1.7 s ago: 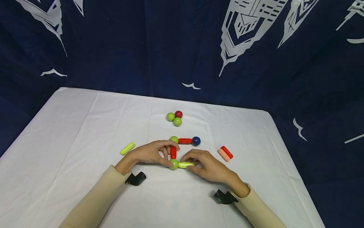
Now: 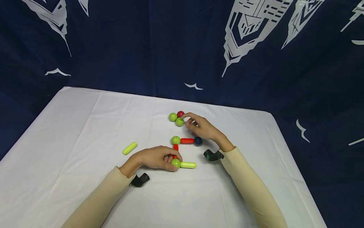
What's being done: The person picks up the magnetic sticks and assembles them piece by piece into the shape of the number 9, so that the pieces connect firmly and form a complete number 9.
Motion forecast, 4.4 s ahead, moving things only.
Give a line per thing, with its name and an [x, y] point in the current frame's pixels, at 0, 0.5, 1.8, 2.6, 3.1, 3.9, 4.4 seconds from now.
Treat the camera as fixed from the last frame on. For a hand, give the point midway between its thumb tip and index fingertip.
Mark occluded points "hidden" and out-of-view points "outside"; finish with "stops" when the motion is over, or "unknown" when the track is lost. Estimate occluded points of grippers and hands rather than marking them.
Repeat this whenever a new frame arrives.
green magnetic ball: [180, 122] [180, 123] [195, 128] [206, 148] [204, 160] [200, 165] [200, 165]
right hand: [188, 122] [186, 123] [197, 128] [207, 150] [206, 162] [204, 166] [215, 155]

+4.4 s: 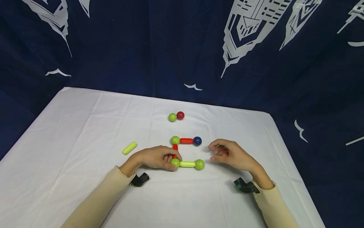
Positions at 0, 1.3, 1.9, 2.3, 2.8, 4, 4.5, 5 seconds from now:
red magnetic stick: hidden [228, 152] [230, 148] [228, 145] [213, 147] [199, 152] [198, 150] [198, 148]
right hand: [214, 155] [229, 150] [230, 145] [230, 142] [215, 144] [204, 144] [201, 143] [207, 140]

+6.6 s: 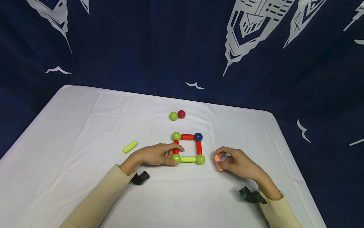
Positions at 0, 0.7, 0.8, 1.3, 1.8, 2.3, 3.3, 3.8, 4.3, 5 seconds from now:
pink magnetic stick: [218, 163] [206, 171] [205, 172] stops
green magnetic ball: [173, 116] [173, 116] [173, 116] [173, 116] [173, 116] [173, 116] [173, 116] [174, 117] [172, 122] [188, 179]
left hand: [184, 159] [184, 156] [184, 156] [184, 157] [185, 157] [184, 155] [177, 115] [179, 118] [177, 122] [193, 180]
right hand: [220, 161] [209, 164] [208, 164] [206, 163] stops

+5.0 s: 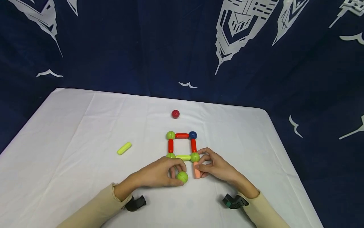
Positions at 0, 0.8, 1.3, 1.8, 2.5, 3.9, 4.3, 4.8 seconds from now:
green magnetic ball: [183, 177] [195, 187] [195, 184] stops
yellow-green magnetic stick: [124, 148] [124, 148] [124, 148] [124, 148] hidden [124, 148] [130, 153] [158, 164]
left hand: [187, 178] [200, 188] [199, 185] [197, 184] [152, 157] [130, 151] [135, 155] [162, 168]

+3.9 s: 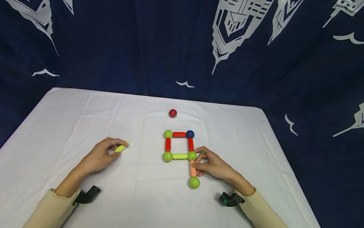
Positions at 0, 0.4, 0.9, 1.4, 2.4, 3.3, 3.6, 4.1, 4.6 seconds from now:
yellow-green magnetic stick: [122, 148] [128, 152] [155, 163] [178, 179] [181, 183] stops
left hand: [127, 150] [132, 154] [160, 167] [181, 182] [183, 184] [168, 127] [173, 116] [176, 113] [175, 116]
right hand: [196, 159] [197, 159] [196, 159] [196, 158] [193, 184] stops

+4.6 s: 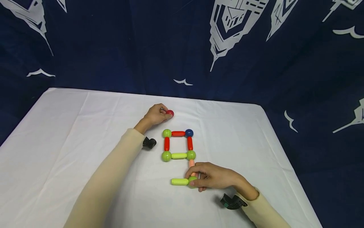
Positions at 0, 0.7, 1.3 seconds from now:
red magnetic ball: [169, 114] [165, 138] [164, 179]
left hand: [174, 114] [170, 139] [169, 181]

